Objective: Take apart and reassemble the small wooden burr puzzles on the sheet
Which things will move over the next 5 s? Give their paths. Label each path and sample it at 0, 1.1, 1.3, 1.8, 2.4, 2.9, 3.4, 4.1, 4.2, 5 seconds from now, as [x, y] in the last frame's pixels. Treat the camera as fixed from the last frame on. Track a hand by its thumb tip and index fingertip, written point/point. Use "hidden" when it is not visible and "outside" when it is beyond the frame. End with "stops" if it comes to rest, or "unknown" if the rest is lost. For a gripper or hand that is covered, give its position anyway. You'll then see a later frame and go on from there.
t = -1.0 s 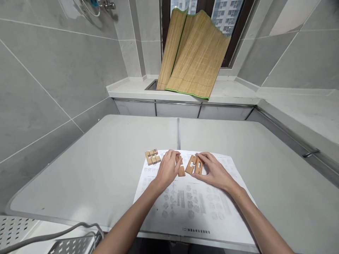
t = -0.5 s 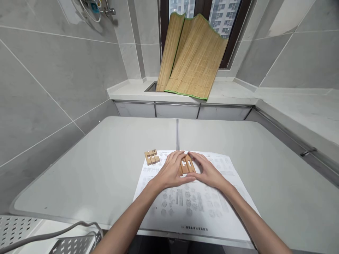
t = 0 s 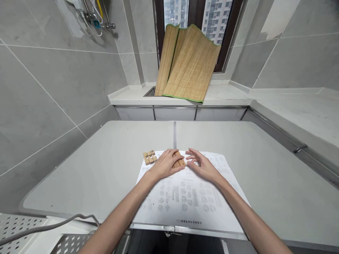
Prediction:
light wooden block burr puzzle: [150, 157] [150, 157] [150, 157] [150, 157] [150, 157] [148, 156] [159, 157] [185, 167] [185, 167] [184, 163]
brown flat-slat wooden burr puzzle: [179, 159] [161, 153] stops
left hand: [184, 168]/[185, 158] [143, 149]/[144, 149] [144, 150]/[144, 150] [144, 149]/[145, 150] [143, 148]/[144, 151] [155, 161]/[150, 150] [165, 163]/[160, 150] [191, 183]/[187, 159] [187, 181]/[184, 162] [185, 172]/[181, 154]
right hand: [188, 161]/[188, 149] [197, 153]/[197, 154] [202, 152]/[203, 152] [200, 153]/[201, 153] [201, 154]/[199, 155] [201, 154]/[198, 156] [201, 155]/[198, 156] [198, 153]/[196, 156] [196, 154]/[194, 156] [186, 172]/[188, 162]

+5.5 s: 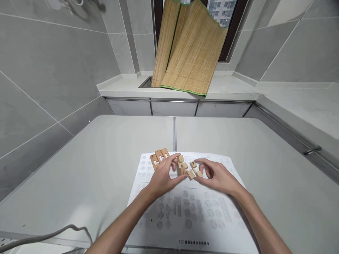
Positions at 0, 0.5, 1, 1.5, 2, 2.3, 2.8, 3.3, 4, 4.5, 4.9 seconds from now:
light wooden block burr puzzle: [189, 169] [188, 167] [187, 170] [189, 169] [186, 166] [181, 162] [184, 166] [186, 168] [188, 168] [197, 158] [216, 152]
left hand: [188, 176]/[181, 156] [189, 177]/[181, 155] [193, 183]/[186, 162] [194, 182]/[190, 164] [184, 165]/[185, 160] [176, 159]/[178, 153] [181, 165]/[182, 157] [193, 182]/[187, 159] [194, 181]/[189, 159] [190, 175]/[183, 153] [181, 168]/[183, 160]
right hand: [197, 177]/[194, 164] [199, 165]/[194, 163] [193, 167]/[191, 167] [195, 164]/[192, 166] [197, 161]/[193, 163] [189, 175]/[192, 172] [193, 170]/[189, 166] [193, 171]/[190, 166] [193, 168]/[190, 171] [203, 157]/[208, 170] [220, 155]/[226, 166]

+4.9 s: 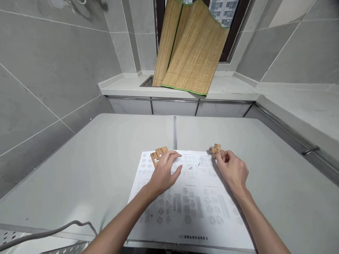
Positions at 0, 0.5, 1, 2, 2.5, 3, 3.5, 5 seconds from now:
brown flat-slat wooden burr puzzle: [158, 155] [158, 155] [165, 160] [165, 157] [166, 158] [165, 158] [165, 158] [176, 171]
left hand: [181, 166]/[183, 158] [178, 164]/[181, 157] [171, 162]/[170, 151] [171, 163]/[166, 150] [172, 164]/[168, 150] [172, 164]/[168, 150] [172, 164]/[168, 150] [170, 181]/[167, 162]
right hand: [219, 154]/[225, 164] [220, 153]/[225, 160] [205, 159]/[207, 165] [198, 164]/[201, 171] [197, 164]/[201, 171] [197, 165]/[201, 172] [197, 165]/[202, 172] [187, 183]/[185, 163]

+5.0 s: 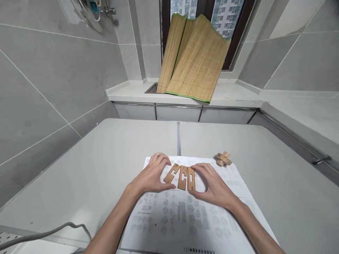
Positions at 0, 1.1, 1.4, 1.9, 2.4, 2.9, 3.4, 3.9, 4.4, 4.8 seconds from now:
brown flat-slat wooden burr puzzle: [182, 177] [193, 172] [192, 173] [192, 178] [191, 181] [183, 164] [182, 163] [184, 161] [186, 163] [192, 171]
left hand: [174, 188]/[171, 168] [187, 172]/[181, 182] [184, 171]/[186, 181] [187, 175]/[180, 185] [191, 179]/[184, 191] [181, 166]/[185, 172] [181, 166]/[186, 169] [184, 167]/[189, 170] [186, 169]/[187, 178] [188, 178]/[185, 194]
right hand: [192, 190]/[190, 169] [208, 178]/[197, 158] [207, 181]/[196, 158] [196, 194]/[190, 164] [192, 201]/[185, 169] [190, 187]/[189, 166] [186, 184]/[186, 166] [202, 173]/[194, 158] [194, 180]/[193, 159] [190, 185]/[190, 162]

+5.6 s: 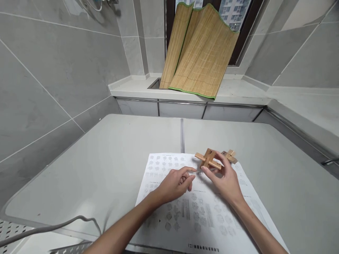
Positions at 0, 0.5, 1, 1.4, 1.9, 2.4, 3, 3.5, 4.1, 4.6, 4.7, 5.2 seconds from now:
brown flat-slat wooden burr puzzle: [208, 160] [212, 158] [214, 155] stops
left hand: [196, 177]/[199, 173] [195, 176]/[199, 179] [196, 176]/[198, 183] [195, 176]/[193, 183] stops
right hand: [203, 166]/[212, 152] [206, 163]/[217, 154] [213, 161]/[221, 156] [196, 177]/[200, 186] [196, 177]/[201, 185] [196, 176]/[201, 185] [197, 176]/[200, 185] [197, 176]/[201, 185] [205, 168]/[210, 178] [236, 155]/[234, 165] [240, 156]/[239, 161] [233, 156]/[236, 157]

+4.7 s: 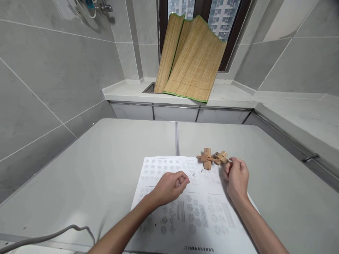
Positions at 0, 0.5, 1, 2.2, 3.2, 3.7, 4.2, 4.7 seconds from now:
light wooden block burr puzzle: [221, 157] [221, 156] [229, 156] [185, 175] [187, 177] [186, 173] [187, 174] [190, 178]
left hand: [189, 180]/[188, 187] [188, 180]/[188, 187] [190, 180]/[188, 187] [193, 187]/[190, 169] [195, 190]/[189, 170] [194, 185]/[188, 165] [195, 188]/[192, 163] [196, 193]/[194, 165]
right hand: [231, 157]/[230, 162] [225, 157]/[228, 159] [230, 156]/[234, 159] [189, 179]/[185, 177] [190, 181]/[189, 183] [190, 181]/[187, 177] [191, 182]/[190, 180] [199, 175]/[187, 169]

